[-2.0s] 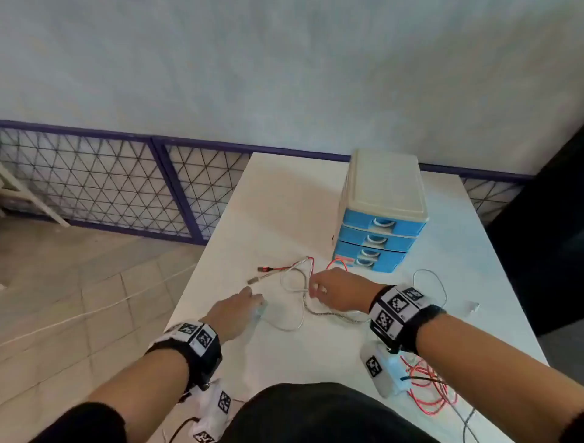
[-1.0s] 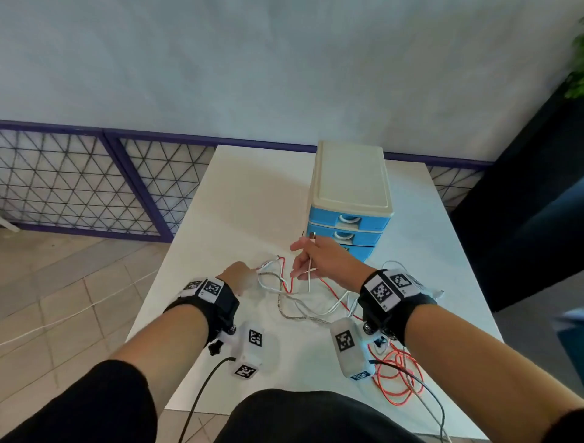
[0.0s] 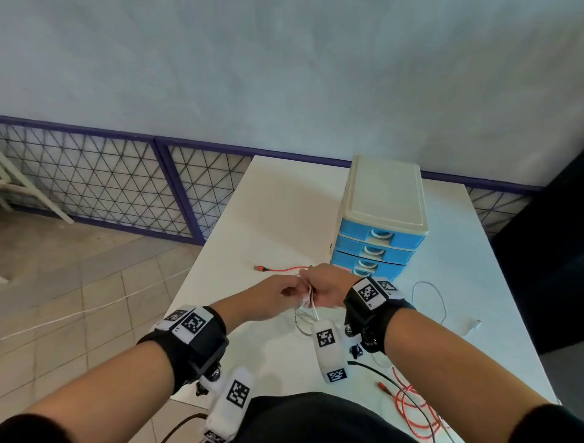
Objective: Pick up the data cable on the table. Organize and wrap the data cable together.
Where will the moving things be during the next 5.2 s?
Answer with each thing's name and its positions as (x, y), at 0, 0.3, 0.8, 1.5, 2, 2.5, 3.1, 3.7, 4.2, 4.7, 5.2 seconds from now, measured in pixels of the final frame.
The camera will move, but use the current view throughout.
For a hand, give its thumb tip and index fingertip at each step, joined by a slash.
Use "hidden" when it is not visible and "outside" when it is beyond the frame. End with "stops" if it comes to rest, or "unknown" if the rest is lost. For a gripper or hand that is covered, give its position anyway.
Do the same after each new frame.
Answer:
bunch of red and white data cables: (309, 301) (319, 307) (328, 314) (319, 293) (339, 307) (334, 294) (340, 299) (351, 307) (338, 259) (360, 259) (379, 235)
left hand: (306, 297)/(307, 305) (282, 282)/(282, 289) (256, 312)/(259, 312) (289, 226)/(288, 232) (287, 292)/(288, 296) (313, 262)/(315, 251) (274, 252)/(283, 246) (269, 281)/(273, 284) (337, 194)/(330, 185) (360, 158)/(363, 149) (405, 200)/(397, 210)
right hand: (302, 280)/(297, 287) (326, 291)/(323, 291) (327, 253)/(326, 268) (309, 230)/(303, 246) (336, 244)/(328, 253) (333, 228)/(329, 239) (329, 236)/(322, 248) (341, 241)/(336, 250) (339, 190)/(327, 198) (345, 184)/(350, 196) (387, 154)/(386, 142)

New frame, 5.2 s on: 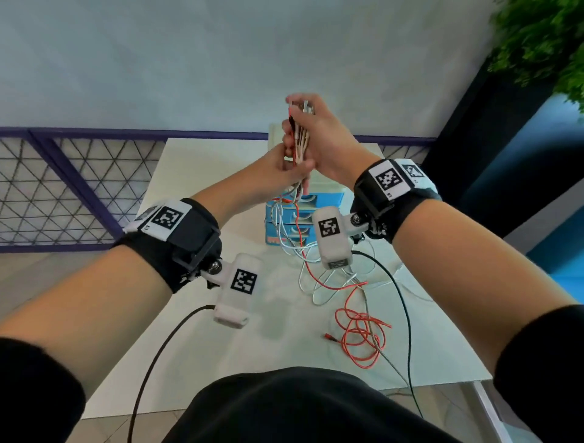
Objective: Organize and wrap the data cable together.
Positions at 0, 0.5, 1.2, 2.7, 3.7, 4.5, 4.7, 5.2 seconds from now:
bunch of red and white data cables: (297, 196) (293, 198) (291, 193) (278, 198) (288, 203) (288, 192) (299, 181) (291, 196)
left hand: (314, 157)/(309, 169) (314, 156)/(309, 175) (294, 128)/(297, 126) (277, 216)/(273, 222) (261, 238)/(271, 236) (303, 159)/(308, 160) (317, 170)/(311, 190) (313, 194)/(293, 205)
right hand: (291, 113)/(288, 102) (293, 106)/(312, 82) (303, 101)/(284, 110) (329, 79)/(323, 93) (346, 66)/(343, 67) (295, 90)/(282, 87) (288, 91)/(277, 93) (301, 96)/(294, 114)

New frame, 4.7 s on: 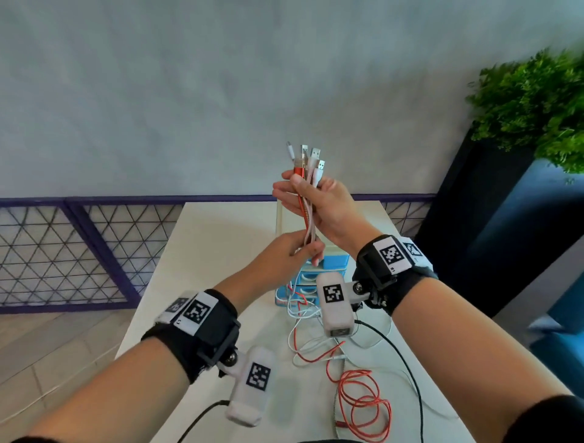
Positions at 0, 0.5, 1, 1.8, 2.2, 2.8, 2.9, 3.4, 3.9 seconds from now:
bunch of red and white data cables: (306, 251) (299, 264) (296, 266) (295, 269) (288, 270) (282, 273) (284, 273) (292, 288) (287, 277)
left hand: (322, 240)/(318, 258) (320, 261)/(301, 272) (314, 264)/(304, 276) (311, 274)/(302, 288) (293, 269)/(293, 284) (303, 302)/(290, 312) (302, 297)/(297, 280) (324, 229)/(318, 253) (294, 261)/(294, 272)
right hand: (294, 176)/(285, 178) (305, 179)/(300, 194) (321, 158)/(319, 174) (323, 133)/(318, 150) (315, 138)/(312, 154) (326, 137)/(321, 153) (320, 142)/(317, 158) (318, 157)/(309, 180) (334, 171)/(329, 193)

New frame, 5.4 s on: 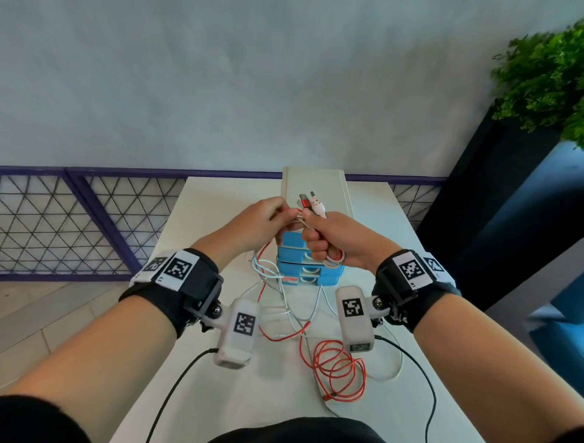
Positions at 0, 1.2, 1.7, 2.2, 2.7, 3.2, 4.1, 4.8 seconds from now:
bunch of red and white data cables: (283, 265) (273, 243) (278, 244) (316, 236) (314, 232) (314, 227) (319, 236) (312, 231)
left hand: (298, 212)/(290, 221) (286, 202)/(275, 239) (283, 221)/(287, 240) (316, 213)/(318, 229) (327, 245)/(321, 263) (321, 233)/(307, 265) (313, 230)/(293, 218) (301, 209)/(305, 234)
right hand: (302, 211)/(300, 224) (300, 206)/(297, 221) (309, 203)/(303, 217) (294, 193)/(303, 218) (301, 188)/(304, 206) (307, 166)/(306, 187) (302, 206)/(291, 228) (297, 216)/(306, 231)

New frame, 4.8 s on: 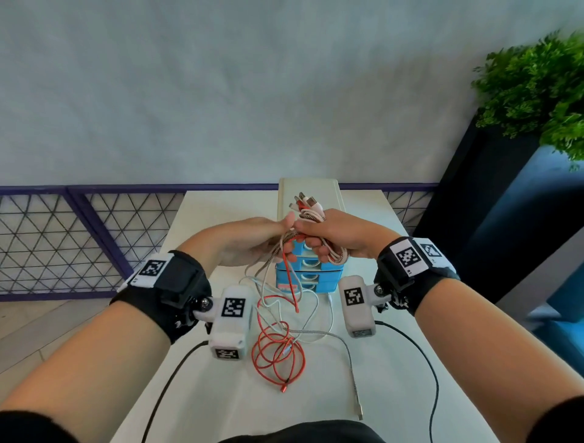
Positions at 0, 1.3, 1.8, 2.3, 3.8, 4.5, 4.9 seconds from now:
bunch of red and white data cables: (308, 237) (341, 197) (333, 234) (323, 233) (312, 232) (306, 230) (311, 228)
left hand: (297, 217)/(302, 241) (254, 290)/(241, 300) (239, 272)/(228, 215) (305, 229)/(295, 250) (307, 219)/(309, 218) (316, 256)/(312, 280) (313, 266)/(300, 280)
right hand: (294, 224)/(303, 238) (324, 175)/(324, 187) (315, 226)/(318, 237) (304, 231)/(307, 240) (289, 205)/(287, 225) (299, 199)/(294, 213) (305, 184)/(307, 203)

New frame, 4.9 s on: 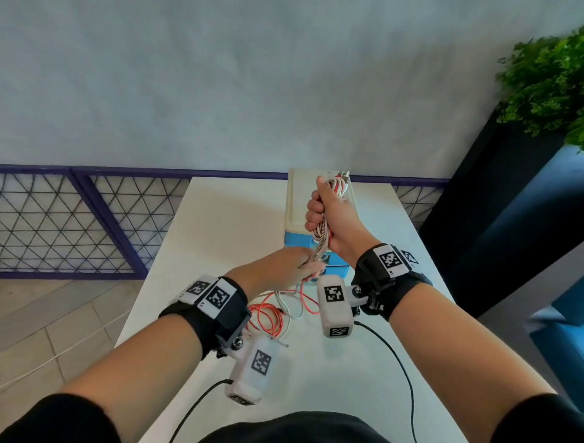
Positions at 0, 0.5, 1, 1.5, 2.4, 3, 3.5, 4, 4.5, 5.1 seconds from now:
bunch of red and white data cables: (324, 224) (347, 224) (328, 234) (326, 234) (334, 220) (333, 219) (323, 231) (324, 230) (322, 224) (325, 224)
left hand: (323, 262)/(310, 277) (292, 242)/(297, 260) (306, 221)/(308, 226) (306, 226)/(298, 229) (296, 209)/(300, 233) (291, 214)/(303, 241) (308, 207)/(312, 224) (327, 218)/(332, 206) (329, 234)/(326, 251) (328, 247)/(321, 261)
right hand: (319, 177)/(320, 197) (341, 178)/(344, 197) (309, 216)/(301, 232) (305, 229)/(310, 235) (314, 212)/(313, 215) (315, 211)/(312, 216) (313, 196)/(300, 227) (301, 204)/(296, 222) (311, 202)/(309, 216) (322, 204)/(317, 212)

